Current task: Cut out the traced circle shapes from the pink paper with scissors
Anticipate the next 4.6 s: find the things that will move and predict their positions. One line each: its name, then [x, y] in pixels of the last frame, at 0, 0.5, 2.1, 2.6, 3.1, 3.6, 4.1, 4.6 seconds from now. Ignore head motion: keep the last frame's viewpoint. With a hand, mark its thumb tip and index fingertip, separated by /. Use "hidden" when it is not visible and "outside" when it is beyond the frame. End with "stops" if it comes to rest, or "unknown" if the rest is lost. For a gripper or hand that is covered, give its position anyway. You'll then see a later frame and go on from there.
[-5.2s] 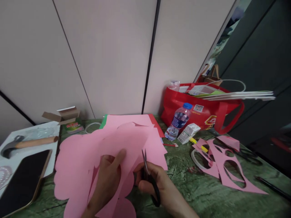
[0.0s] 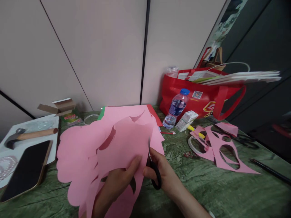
black-handled scissors: [151, 163] [151, 160] [152, 159] stops
left hand: [138, 155]/[138, 169] [136, 155]/[135, 159] unknown
right hand: [143, 172]/[142, 158] [143, 170]/[140, 158] [143, 165]/[143, 157] stops

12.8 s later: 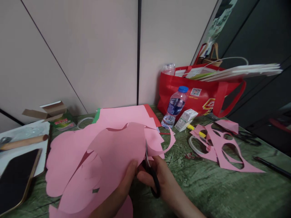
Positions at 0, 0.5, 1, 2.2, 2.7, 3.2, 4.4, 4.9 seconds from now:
pink paper sheet with traced circles: hidden [116, 157] hidden [113, 154] [113, 152] [112, 153] [115, 151] [115, 149]
right hand: [136, 180]/[137, 155] [136, 178]/[138, 150] [136, 177]/[137, 149] [135, 175]/[139, 154] [133, 179]/[139, 161] [133, 184]/[138, 172] [138, 179]/[136, 170] [135, 177]/[139, 171]

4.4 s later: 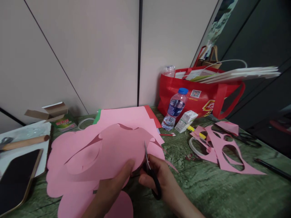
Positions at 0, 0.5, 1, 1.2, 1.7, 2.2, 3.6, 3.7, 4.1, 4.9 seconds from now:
pink paper sheet with traced circles: [116, 151] [116, 149] [116, 149] [116, 149] [111, 152] [117, 152] [118, 150] [118, 150] [118, 149] [120, 143]
left hand: [129, 159]/[124, 169] [129, 158]/[124, 167] [127, 156]/[126, 167] [127, 157]/[126, 167] [128, 157]/[126, 164] [132, 159]/[128, 162] [131, 159]/[127, 163] [130, 160]/[127, 166] [130, 160]/[126, 168] [130, 155]/[129, 161]
right hand: [139, 180]/[137, 171] [136, 178]/[140, 172] [135, 179]/[140, 173] [136, 178]/[140, 174] [132, 184]/[137, 176] [134, 187]/[140, 172] [133, 190]/[138, 171] [133, 188]/[138, 172] [133, 187]/[138, 173] [133, 184]/[139, 174]

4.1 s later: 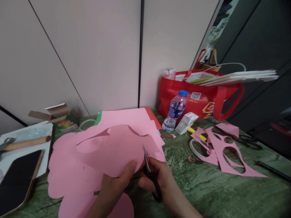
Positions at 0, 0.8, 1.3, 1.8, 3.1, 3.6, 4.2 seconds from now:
pink paper sheet with traced circles: [120, 150] [122, 144] [118, 151] [121, 148] [120, 147] [116, 150] [120, 148]
left hand: [132, 160]/[127, 169] [131, 155]/[131, 162] [134, 160]/[130, 179] [134, 161]/[129, 180] [131, 159]/[127, 177] [132, 157]/[131, 161] [134, 160]/[130, 161]
right hand: [135, 187]/[139, 174] [135, 185]/[140, 175] [136, 187]/[140, 177] [138, 187]/[142, 177] [134, 187]/[139, 177] [132, 187]/[136, 181] [135, 190]/[139, 177]

